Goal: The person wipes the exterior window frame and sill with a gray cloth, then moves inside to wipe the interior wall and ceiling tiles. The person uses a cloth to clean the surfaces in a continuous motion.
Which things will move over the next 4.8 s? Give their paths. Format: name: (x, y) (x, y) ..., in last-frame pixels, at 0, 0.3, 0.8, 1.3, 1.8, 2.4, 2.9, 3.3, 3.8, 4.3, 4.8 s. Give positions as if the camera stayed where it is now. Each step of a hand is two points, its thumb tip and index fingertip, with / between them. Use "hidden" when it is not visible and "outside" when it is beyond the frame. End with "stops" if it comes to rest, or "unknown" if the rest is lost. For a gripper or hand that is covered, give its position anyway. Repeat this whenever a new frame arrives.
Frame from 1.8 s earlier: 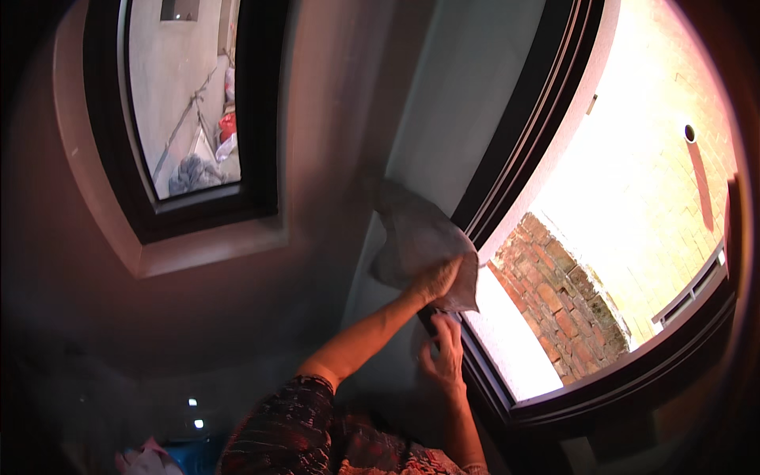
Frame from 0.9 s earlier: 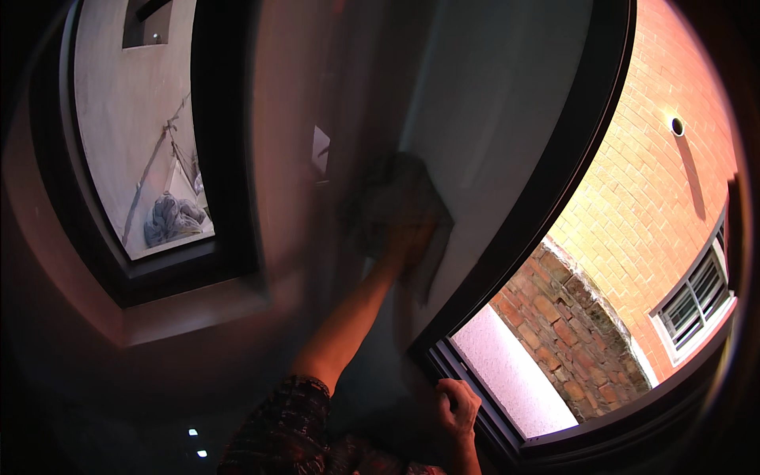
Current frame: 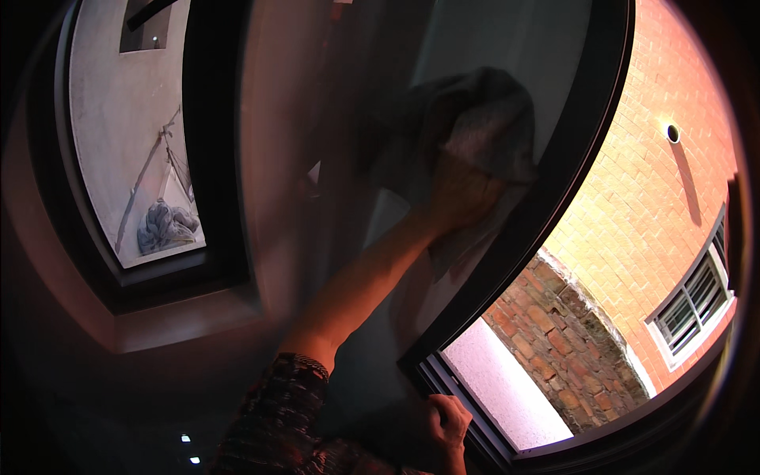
gray cleaning cloth: (481, 142) (430, 137) (383, 327) (438, 229) (501, 191) (417, 122) (350, 55) (311, 176) (324, 60) (285, 77) (308, 190)
left hand: (515, 160)/(513, 116) (453, 170)/(463, 149) (403, 336)/(392, 313) (469, 267)/(454, 222) (544, 237)/(558, 185) (475, 140)/(481, 93) (412, 83)/(411, 41) (355, 176)/(357, 133) (390, 72)/(386, 26) (350, 84)/(350, 36) (337, 188)/(334, 152)

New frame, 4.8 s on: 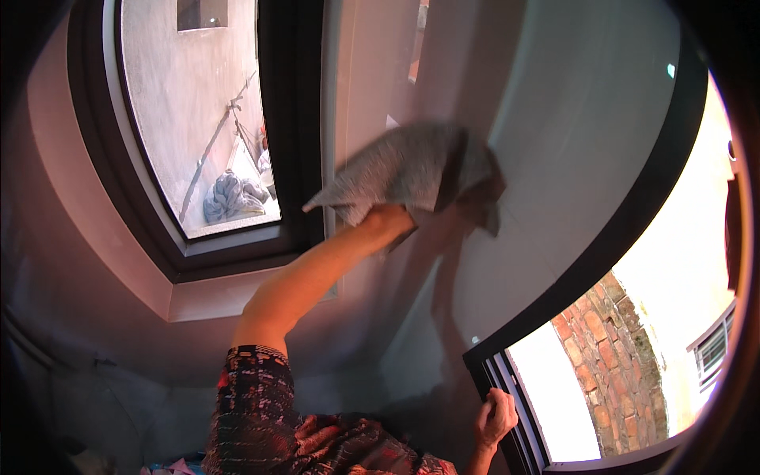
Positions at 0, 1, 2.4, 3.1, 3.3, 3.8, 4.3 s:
gray cleaning cloth: (398, 172) (357, 28) (350, 119) (336, 246) (331, 272) (367, 256) (398, 265)
left hand: (427, 172)/(426, 135) (412, 22)/outside (394, 138)/(380, 96) (373, 259)/(366, 238) (365, 285)/(360, 270) (394, 260)/(397, 240) (389, 279)/(393, 265)
right hand: (495, 401)/(495, 391) (493, 395)/(490, 391) (444, 388)/(440, 385) (441, 403)/(437, 398) (443, 414)/(441, 410) (458, 433)/(456, 429) (440, 427)/(439, 421)

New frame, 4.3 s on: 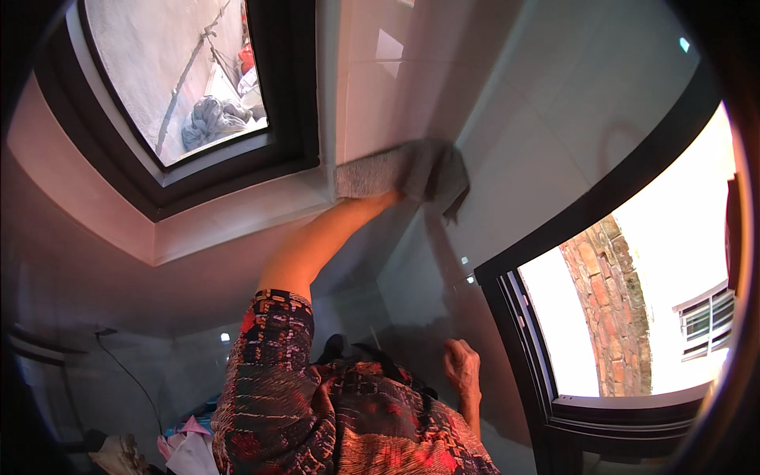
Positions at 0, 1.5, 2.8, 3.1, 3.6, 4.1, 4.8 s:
gray cleaning cloth: (398, 172) (426, 252) (422, 244) (446, 303) (429, 222) (400, 177) (346, 208)
left hand: (388, 188)/(392, 173) (451, 240)/(439, 231) (444, 236)/(425, 218) (460, 288)/(440, 276) (452, 214)/(432, 195) (422, 192)/(436, 178) (363, 222)/(382, 208)
right hand: (449, 351)/(448, 344) (453, 369)/(451, 363) (449, 372)/(448, 365) (447, 384)/(445, 377) (447, 380)/(445, 373) (436, 361)/(432, 354) (439, 383)/(438, 377)

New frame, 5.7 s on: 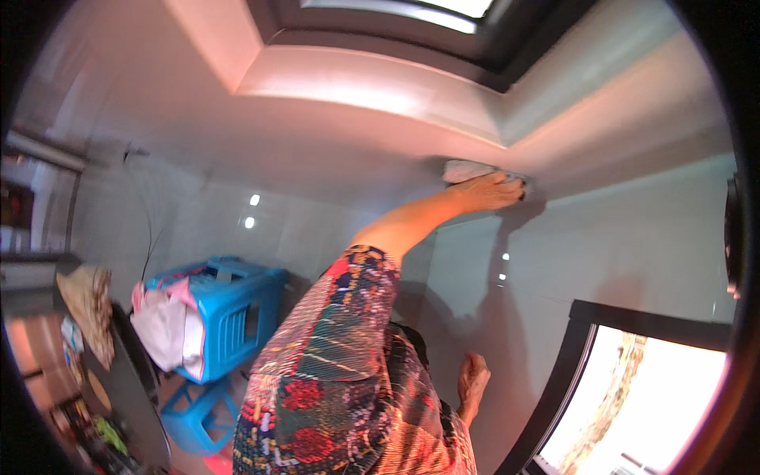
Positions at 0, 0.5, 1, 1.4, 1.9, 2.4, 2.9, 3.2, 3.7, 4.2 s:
gray cleaning cloth: (477, 175) (466, 184) (508, 247) (671, 307) (585, 225) (683, 338) (701, 272) (689, 277) (600, 433) (575, 261)
left hand: (497, 195)/(507, 192) (475, 200)/(492, 198) (506, 238)/(519, 227) (514, 226)/(536, 218) (565, 190)/(588, 189) (583, 149)/(598, 150) (575, 162)/(585, 159) (559, 134)/(571, 129) (552, 123)/(563, 126) (541, 156)/(551, 159)
right hand: (469, 359)/(468, 355) (496, 328)/(498, 319) (494, 279)/(519, 266) (642, 317)/(666, 317) (566, 242)/(577, 236) (659, 334)/(674, 343) (664, 247)/(687, 252) (661, 275)/(671, 280) (599, 402)/(611, 424) (559, 286)/(574, 277)

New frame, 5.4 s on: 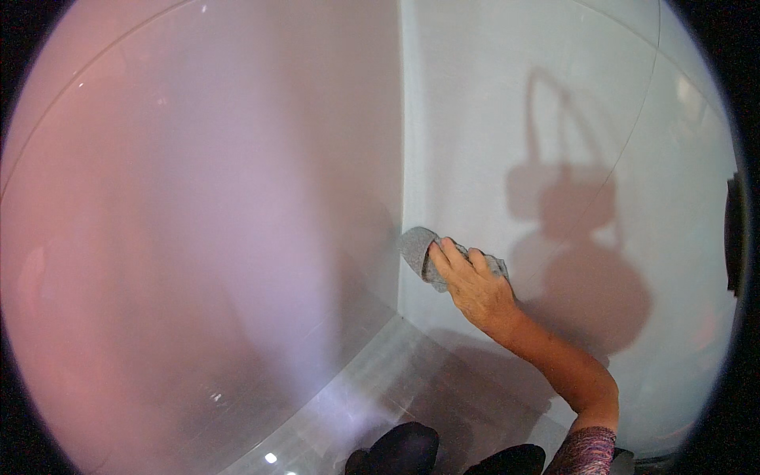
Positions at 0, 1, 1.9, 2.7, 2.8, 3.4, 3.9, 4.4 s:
gray cleaning cloth: (430, 255) (424, 188) (419, 128) (434, 287) (446, 295) (558, 238) (509, 293) (698, 345)
left hand: (304, 411)/(307, 401) (300, 378)/(302, 366) (289, 364)/(293, 353) (285, 413)/(290, 407) (290, 431)/(295, 428) (341, 402)/(344, 402) (484, 321)/(489, 317) (502, 305)/(508, 299)
right hand: (458, 271)/(442, 243) (443, 233)/(444, 227) (436, 175)/(437, 158) (451, 304)/(434, 277) (466, 310)/(451, 281) (549, 277)/(562, 253) (522, 319)/(523, 302) (676, 336)/(698, 332)

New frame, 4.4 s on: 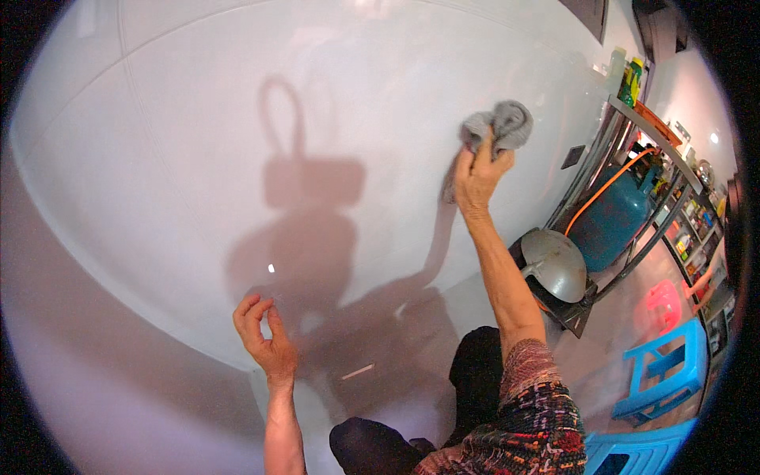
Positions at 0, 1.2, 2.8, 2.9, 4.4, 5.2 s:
gray cleaning cloth: (493, 133) (548, 54) (448, 178) (434, 184) (449, 212) (437, 287)
left hand: (273, 309)/(270, 301) (384, 200)/(378, 173) (384, 190)/(371, 160) stops
right hand: (460, 153)/(481, 126) (502, 36)/(528, 22) (439, 195)/(454, 170) (430, 201)/(443, 177) (440, 227)/(448, 203) (445, 278)/(441, 279)

